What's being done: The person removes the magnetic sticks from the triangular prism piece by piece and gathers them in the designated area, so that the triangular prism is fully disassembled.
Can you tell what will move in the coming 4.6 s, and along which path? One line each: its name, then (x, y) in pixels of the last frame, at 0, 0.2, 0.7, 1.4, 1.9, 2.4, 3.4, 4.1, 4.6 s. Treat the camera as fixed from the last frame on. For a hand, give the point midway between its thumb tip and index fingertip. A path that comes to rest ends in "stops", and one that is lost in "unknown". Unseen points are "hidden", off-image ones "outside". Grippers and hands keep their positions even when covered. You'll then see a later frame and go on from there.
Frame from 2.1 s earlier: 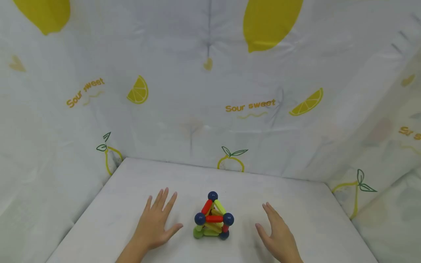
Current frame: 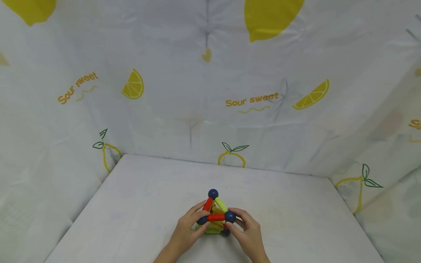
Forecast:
dark blue magnetic ball: (230, 217) (231, 217) (236, 214) (233, 216) (232, 218) (233, 217) (244, 208) (253, 191) (254, 188)
right hand: (232, 217) (231, 216) (236, 214) (234, 216) (233, 218) (235, 217) (246, 207) (257, 190) (259, 186)

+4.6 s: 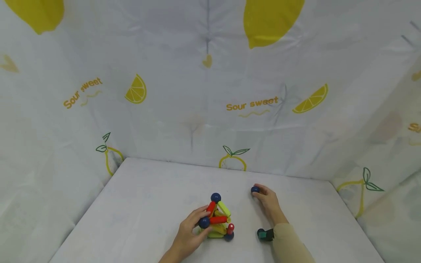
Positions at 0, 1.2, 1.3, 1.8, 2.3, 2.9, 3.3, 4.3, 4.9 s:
short red magnetic stick: (218, 219) (218, 219) (218, 219) (218, 219) (218, 218) (218, 219) (219, 219) (258, 199) (260, 197)
right hand: (260, 189) (262, 184) (261, 184) (238, 213) (227, 220) (225, 219) (225, 221) (266, 201) (268, 197)

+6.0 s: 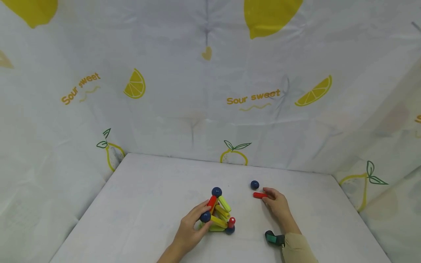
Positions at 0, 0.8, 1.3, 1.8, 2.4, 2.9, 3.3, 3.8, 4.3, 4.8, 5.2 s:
short lime green magnetic stick: (225, 203) (224, 203) (224, 203) (224, 203) (226, 202) (228, 204) (236, 202) (261, 197) (263, 201) stops
right hand: (269, 195) (262, 188) (236, 201) (228, 205) (230, 204) (232, 204) (241, 203) (266, 198) (270, 201) stops

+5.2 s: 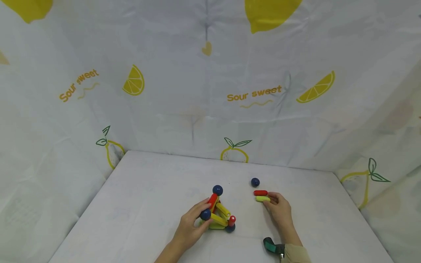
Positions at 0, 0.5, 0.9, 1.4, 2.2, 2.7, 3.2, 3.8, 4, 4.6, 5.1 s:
dark blue magnetic ball: (218, 190) (218, 191) (221, 194) (223, 196) (227, 199) stops
long yellow magnetic stick: (224, 210) (223, 210) (224, 215) (222, 217) (222, 219) (222, 219) (223, 219) (224, 220) stops
left hand: (216, 215) (215, 215) (215, 215) (211, 211) stops
right hand: (273, 199) (273, 191) (243, 194) (227, 196) (230, 199) (230, 199) (229, 198) (231, 197) stops

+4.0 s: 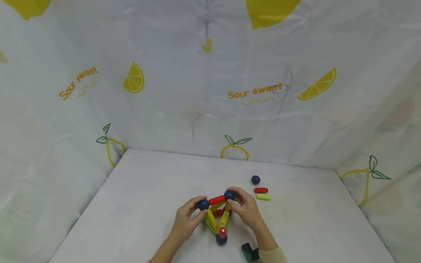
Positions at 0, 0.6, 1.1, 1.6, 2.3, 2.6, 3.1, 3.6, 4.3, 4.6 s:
dark blue magnetic ball: (229, 195) (230, 196) (230, 196) (231, 196) (241, 191) (248, 188) (270, 180) (268, 179) stops
right hand: (232, 196) (233, 198) (233, 198) (235, 197) (242, 192) (253, 189) (274, 179) stops

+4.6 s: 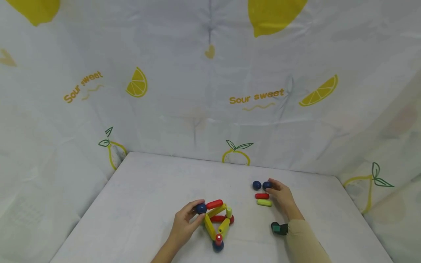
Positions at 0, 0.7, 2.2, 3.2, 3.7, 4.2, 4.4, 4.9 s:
long yellow magnetic stick: (224, 225) (224, 225) (224, 226) (232, 219) (239, 214) (244, 210) (246, 209) (248, 209)
right hand: (274, 185) (271, 180) (225, 226) (234, 219) (243, 212) (253, 206) (255, 206) (257, 206)

